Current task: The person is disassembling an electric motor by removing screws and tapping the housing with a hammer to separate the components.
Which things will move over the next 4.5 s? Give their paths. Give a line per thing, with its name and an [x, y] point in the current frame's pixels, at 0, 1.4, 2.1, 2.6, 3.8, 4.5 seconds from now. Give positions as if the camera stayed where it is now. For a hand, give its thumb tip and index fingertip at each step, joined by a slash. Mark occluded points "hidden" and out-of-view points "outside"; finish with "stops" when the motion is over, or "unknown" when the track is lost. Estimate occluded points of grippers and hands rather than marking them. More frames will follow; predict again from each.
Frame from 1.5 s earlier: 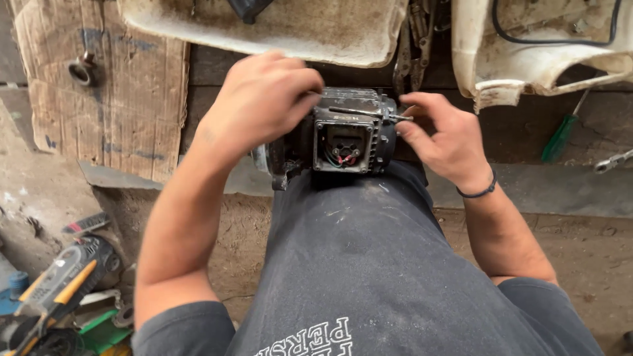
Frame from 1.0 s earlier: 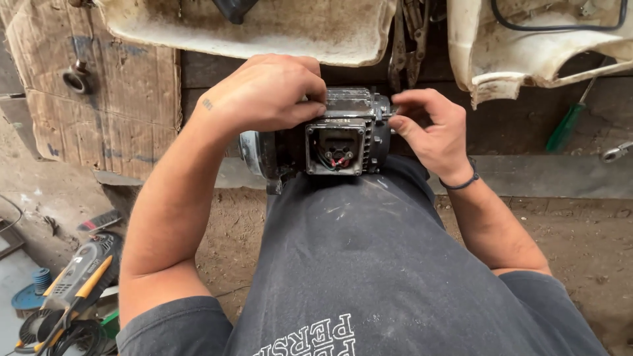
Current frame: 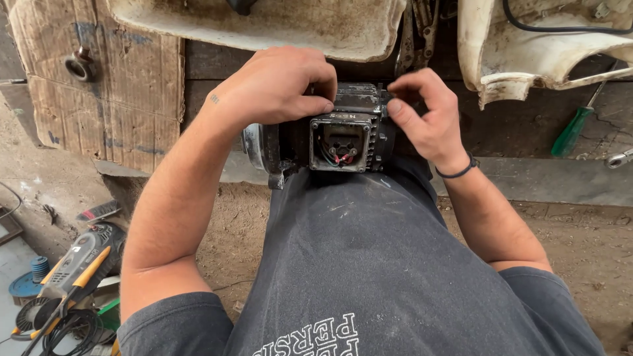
black electric motor: [324, 131] [328, 131] [340, 141] [345, 140] [334, 141] [323, 122]
long thin motor bolt: [351, 109] [355, 110] [363, 115] [377, 117] hidden hidden
left hand: [327, 106]/[326, 104] [329, 99]/[327, 98] [338, 104]/[335, 100] [336, 108]/[324, 105] [308, 86]/[310, 72] [251, 73]/[280, 54]
right hand: [390, 101]/[392, 89] [391, 84]/[392, 66] [400, 103]/[385, 93] [408, 116]/[405, 108] [399, 103]/[401, 106] [403, 117]/[393, 121]

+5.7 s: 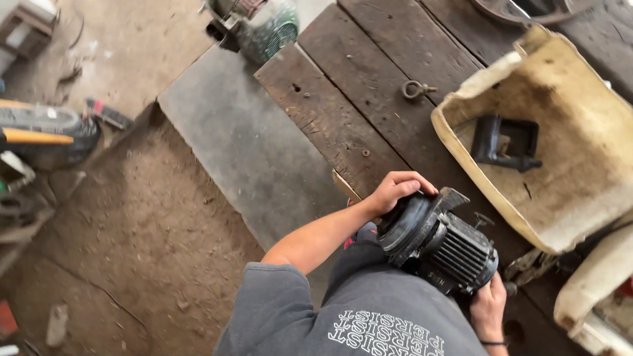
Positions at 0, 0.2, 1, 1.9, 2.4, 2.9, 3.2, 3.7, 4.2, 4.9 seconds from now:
black electric motor: [440, 245] [444, 245] [474, 241] [483, 233] [486, 238] [478, 249] [478, 253] [478, 256] [471, 254] [464, 251]
long thin motor bolt: hidden hidden hidden hidden hidden [558, 292] [542, 290] [511, 269] [481, 248] [490, 244]
left hand: [421, 185]/[431, 192] [425, 183]/[435, 194] [462, 229]/[471, 187] [464, 216]/[468, 188] [465, 216]/[469, 189] [469, 223]/[476, 192] [467, 231]/[477, 204] [471, 234]/[476, 203] [479, 223]/[477, 201] [468, 229]/[473, 235]
right hand: [481, 272]/[475, 269] [483, 270]/[478, 260] [542, 288]/[530, 273] [476, 121]/[469, 122] [475, 122]/[476, 130] [566, 294]/[599, 296] [552, 295]/[583, 302] [531, 277]/[547, 275] [519, 265]/[515, 254] [513, 256]/[514, 251]

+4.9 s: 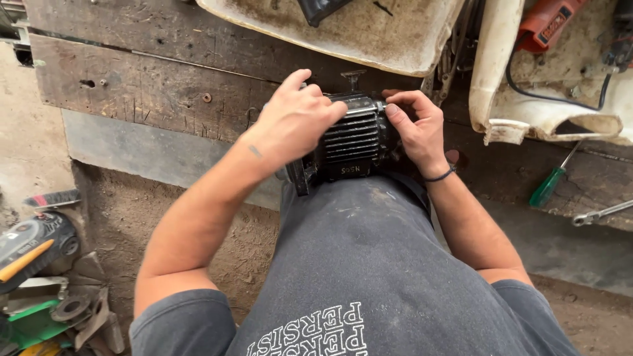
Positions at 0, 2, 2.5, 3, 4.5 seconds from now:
black electric motor: [336, 138] [329, 136] [325, 137] [327, 138] [315, 122]
black plastic terminal box cover: [324, 9] [324, 9] outside [336, 13] [336, 13]
right hand: [387, 105]/[388, 98] [383, 83]/[378, 78] [385, 94]/[377, 82] [382, 91]/[374, 83] [435, 103]/[384, 103]

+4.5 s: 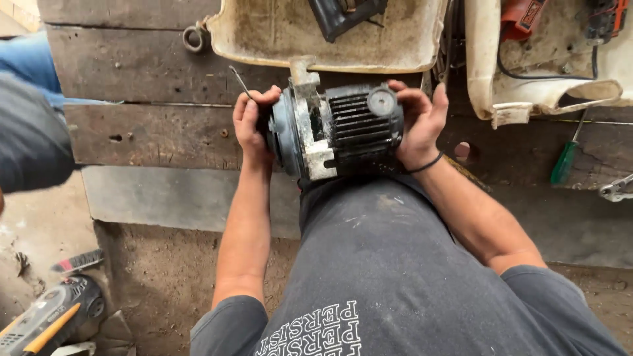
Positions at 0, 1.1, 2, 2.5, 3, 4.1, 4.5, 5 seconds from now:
black electric motor: [334, 129] [335, 131] [339, 141] [343, 137] [335, 142] [336, 138] stops
long thin motor bolt: [242, 84] [377, 109] [413, 111] [378, 113] [363, 114] [353, 115] stops
left hand: [250, 101]/[263, 101] [383, 104]/[381, 82] [357, 132]/[367, 110] [347, 115]/[364, 101] [340, 113]/[338, 112] [329, 112]/[325, 116] [328, 113]/[327, 117] [339, 102]/[334, 103]
right hand: [445, 91]/[397, 99] [420, 99]/[415, 96] [456, 102]/[447, 106] [413, 98]/[407, 104] [407, 99]/[400, 97] [381, 105]/[390, 106] [382, 105]/[389, 107] [379, 94]/[365, 95]

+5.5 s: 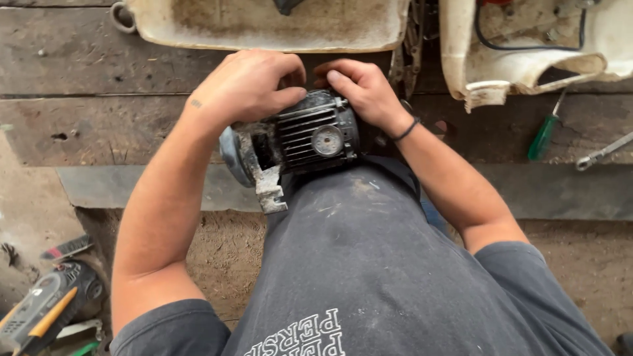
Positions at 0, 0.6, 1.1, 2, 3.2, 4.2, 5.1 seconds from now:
black electric motor: [295, 136] [274, 139] [262, 121] [283, 81] hidden hidden hidden
left hand: [300, 92]/[296, 83] [269, 93]/[264, 73] [265, 71]/[267, 68] [360, 155]/[377, 150] outside outside outside
right hand: [330, 77]/[316, 74] [342, 94]/[344, 88] [355, 98]/[345, 97] [537, 168]/[532, 165] outside outside outside

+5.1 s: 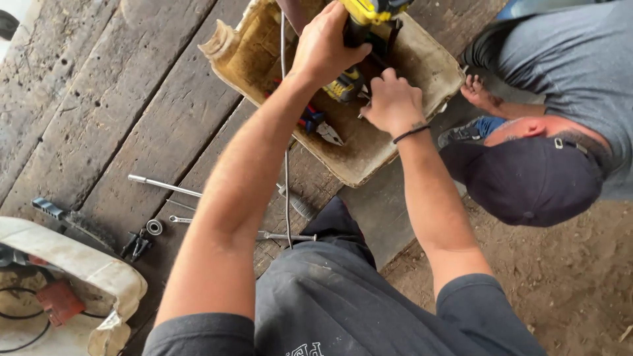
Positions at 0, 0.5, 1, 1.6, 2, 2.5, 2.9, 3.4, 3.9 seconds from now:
T-handle socket wrench: hidden [362, 129] [338, 229] outside outside outside outside outside outside
right hand: [358, 110]/[375, 92] [362, 114]/[378, 116] [357, 263]/[357, 265] outside outside outside outside outside outside

